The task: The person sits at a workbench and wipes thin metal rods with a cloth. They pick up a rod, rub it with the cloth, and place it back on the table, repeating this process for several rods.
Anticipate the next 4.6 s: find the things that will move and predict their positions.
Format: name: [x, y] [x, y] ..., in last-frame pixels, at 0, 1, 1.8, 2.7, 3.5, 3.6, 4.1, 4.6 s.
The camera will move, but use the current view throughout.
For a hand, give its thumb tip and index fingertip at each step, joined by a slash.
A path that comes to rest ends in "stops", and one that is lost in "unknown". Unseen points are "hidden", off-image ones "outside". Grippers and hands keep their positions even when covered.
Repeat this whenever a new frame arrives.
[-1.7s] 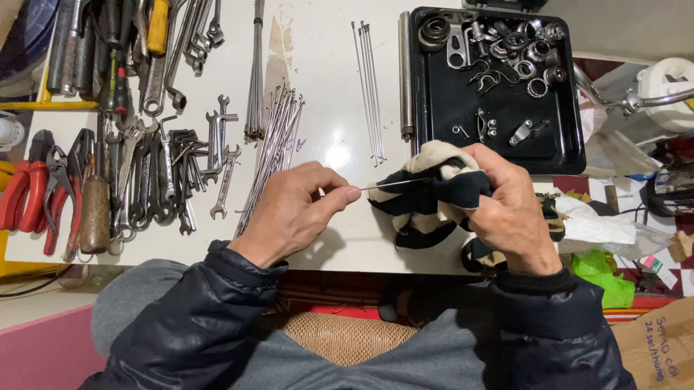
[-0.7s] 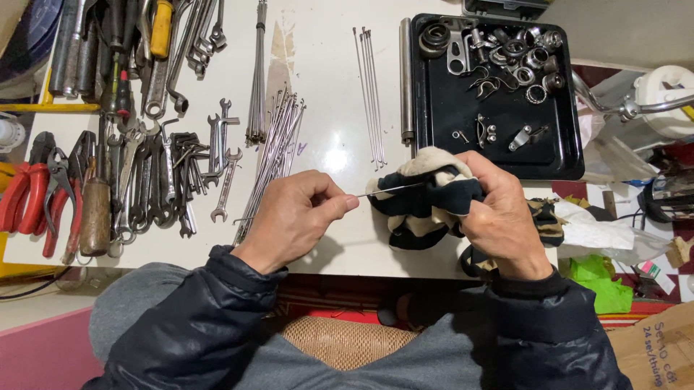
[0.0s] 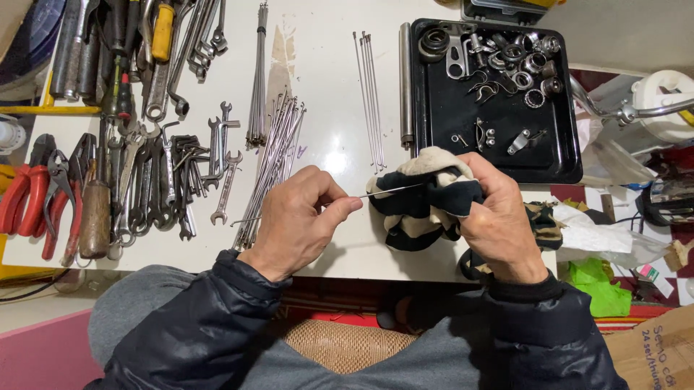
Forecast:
black and cream striped cloth: [423, 197] [422, 198] [427, 189] [425, 193] [432, 191] [434, 191] [445, 187] [447, 184]
thin metal spoke: [345, 200] [350, 201] [357, 188] [379, 224] [384, 229] [386, 226] [404, 228] [406, 210]
left hand: [357, 198]/[340, 206] [354, 202]/[348, 207] [350, 191]/[349, 196] [377, 239]/[377, 232] [378, 252]/[375, 249] [377, 252]/[370, 248] [371, 264]/[374, 269] [378, 255]/[374, 253]
right hand: [438, 183]/[434, 184] [437, 178]/[431, 181] [444, 177]/[439, 165] [442, 165]/[433, 149] [455, 163]/[445, 144] [459, 161]/[448, 142] [468, 157]/[459, 135] [471, 139]/[465, 127]

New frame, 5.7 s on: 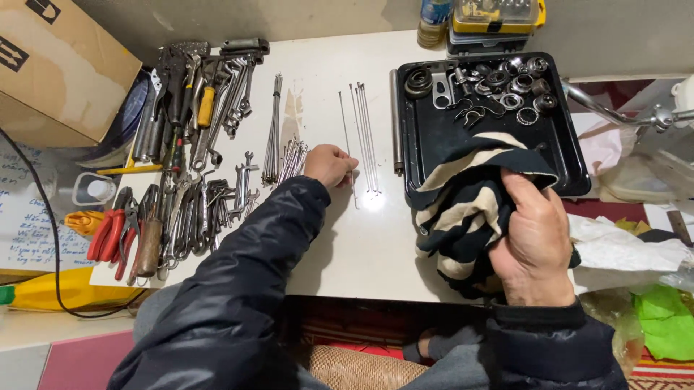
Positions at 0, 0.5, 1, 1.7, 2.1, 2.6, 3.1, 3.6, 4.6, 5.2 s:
black and cream striped cloth: [475, 206] [472, 209] [437, 217] [426, 219] [424, 222] [414, 220] [381, 224] [419, 197] [407, 200] [403, 202]
thin metal spoke: hidden hidden hidden hidden [266, 202] [310, 173] [397, 176] [404, 196] stops
left hand: [355, 160]/[350, 168] [365, 159]/[352, 161] [284, 210]/[259, 220] [265, 219]/[267, 223] [263, 218]/[261, 222] [299, 208]/[306, 201] [357, 218]/[369, 219] [355, 238]/[362, 235] [358, 229]/[360, 221] [356, 225]/[361, 224]
right hand: [505, 169]/[506, 152] [488, 172]/[485, 154] [455, 181]/[447, 160] [439, 182]/[433, 163] [437, 181]/[431, 162] [424, 187]/[422, 186] [382, 201]/[378, 195] [438, 168]/[438, 159] [426, 171]/[426, 167] [423, 188]/[425, 175]

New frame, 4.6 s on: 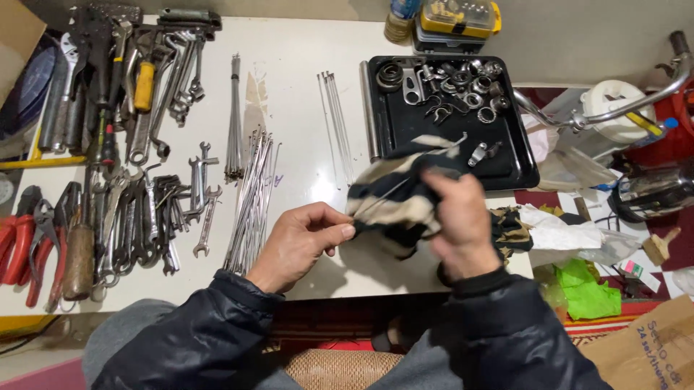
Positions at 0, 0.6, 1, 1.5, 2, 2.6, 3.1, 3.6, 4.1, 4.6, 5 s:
black and cream striped cloth: [403, 197] [395, 199] [379, 218] [384, 214] [403, 206] [429, 187] [387, 205] [374, 219] [386, 213] [420, 188] [383, 203]
thin metal spoke: [399, 186] [397, 188] [401, 183] [404, 182] [401, 190] [407, 193] [404, 178] [397, 183] [400, 187] [404, 195] [379, 174]
left hand: [352, 229]/[351, 220] [351, 225]/[354, 223] [351, 222]/[354, 219] [351, 224]/[358, 220] [349, 228]/[354, 224] [349, 241]/[354, 229] [348, 229]/[362, 226] [349, 231]/[351, 218] [347, 231]/[352, 221] [353, 244]/[363, 239] [345, 224]/[357, 219]
right hand: [423, 167]/[422, 163] [415, 184]/[416, 171] [381, 195]/[379, 184] [386, 201]/[387, 190] [399, 191]/[400, 180] [447, 156]/[449, 148] [393, 194]/[397, 189] [371, 207]/[373, 197] [380, 199]/[383, 185] [445, 161]/[444, 150] [428, 171]/[404, 154]

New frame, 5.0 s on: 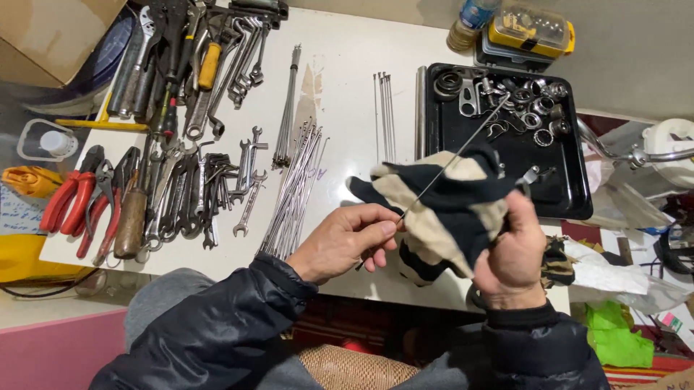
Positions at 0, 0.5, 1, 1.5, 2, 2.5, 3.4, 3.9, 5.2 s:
black and cream striped cloth: [439, 211] [411, 227] [466, 204] [465, 201] [426, 216] [422, 226] [452, 194] [431, 208] [456, 200]
thin metal spoke: [434, 181] [434, 183] [454, 204] [451, 212] [453, 194] [438, 195] [445, 216] stops
left hand: [392, 226]/[403, 223] [393, 228]/[402, 229] [402, 251]/[404, 246] [406, 248]/[413, 246] [403, 239]/[408, 239] [402, 247]/[393, 244] [408, 259]/[405, 254] [402, 255]/[389, 251] [401, 249]/[403, 250]
right hand: [494, 186]/[470, 164] [399, 220]/[414, 195] [475, 175]/[481, 154] [510, 180]/[494, 160] [445, 191]/[447, 168] [423, 201]/[422, 186] [490, 177]/[467, 165] [463, 178]/[464, 156] [480, 164]/[480, 148]

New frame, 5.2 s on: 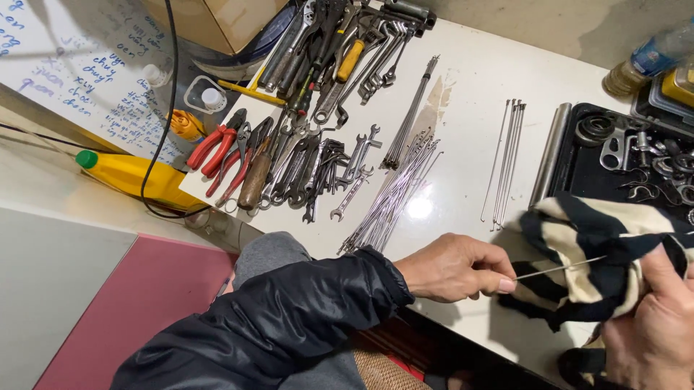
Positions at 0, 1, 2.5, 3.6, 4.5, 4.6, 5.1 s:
black and cream striped cloth: [594, 258] [543, 268] [606, 266] [592, 261] [540, 265] [545, 266] [554, 267]
thin metal spoke: [569, 266] [576, 250] [569, 268] [569, 270] [545, 258] [545, 266] [539, 272]
left hand: [510, 287]/[510, 289] [512, 275]/[519, 283] [510, 300]/[503, 294] [507, 293]/[514, 301] [506, 283]/[509, 291] [506, 288]/[514, 295] [499, 299]/[499, 293]
right hand: [642, 228]/[645, 210] [578, 247]/[578, 227] [633, 237]/[645, 214] [641, 230]/[643, 213] [578, 245]/[568, 254] [603, 240]/[594, 242] [602, 245]/[605, 225]

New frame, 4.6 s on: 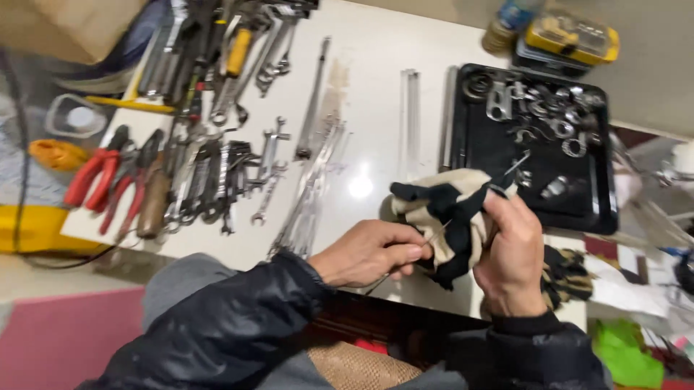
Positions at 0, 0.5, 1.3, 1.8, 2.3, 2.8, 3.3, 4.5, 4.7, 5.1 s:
black and cream striped cloth: [450, 222] [457, 221] [448, 226] [436, 229] [431, 232] [457, 226] [460, 220] [423, 250] [463, 220] [465, 231]
thin metal spoke: [450, 222] [447, 228] [437, 240] [434, 234] [441, 227] [453, 226] [467, 218] [461, 196] [468, 214] [467, 203]
left hand: [422, 251]/[430, 255] [418, 263]/[418, 257] [417, 270]/[413, 267] [416, 262]/[409, 256] [420, 249]/[430, 253] [417, 251]/[421, 244] [416, 258]/[422, 262] [411, 245]/[409, 240] [410, 256]/[407, 250] [401, 220]/[395, 211]
right hand: [490, 187]/[484, 190] [490, 192]/[489, 173] [496, 187]/[487, 180] [470, 199]/[463, 196] [462, 200]/[455, 193] [485, 191]/[473, 185] [510, 193]/[499, 185] [429, 219]/[428, 225] [526, 182]/[521, 192] [493, 202]/[489, 200]

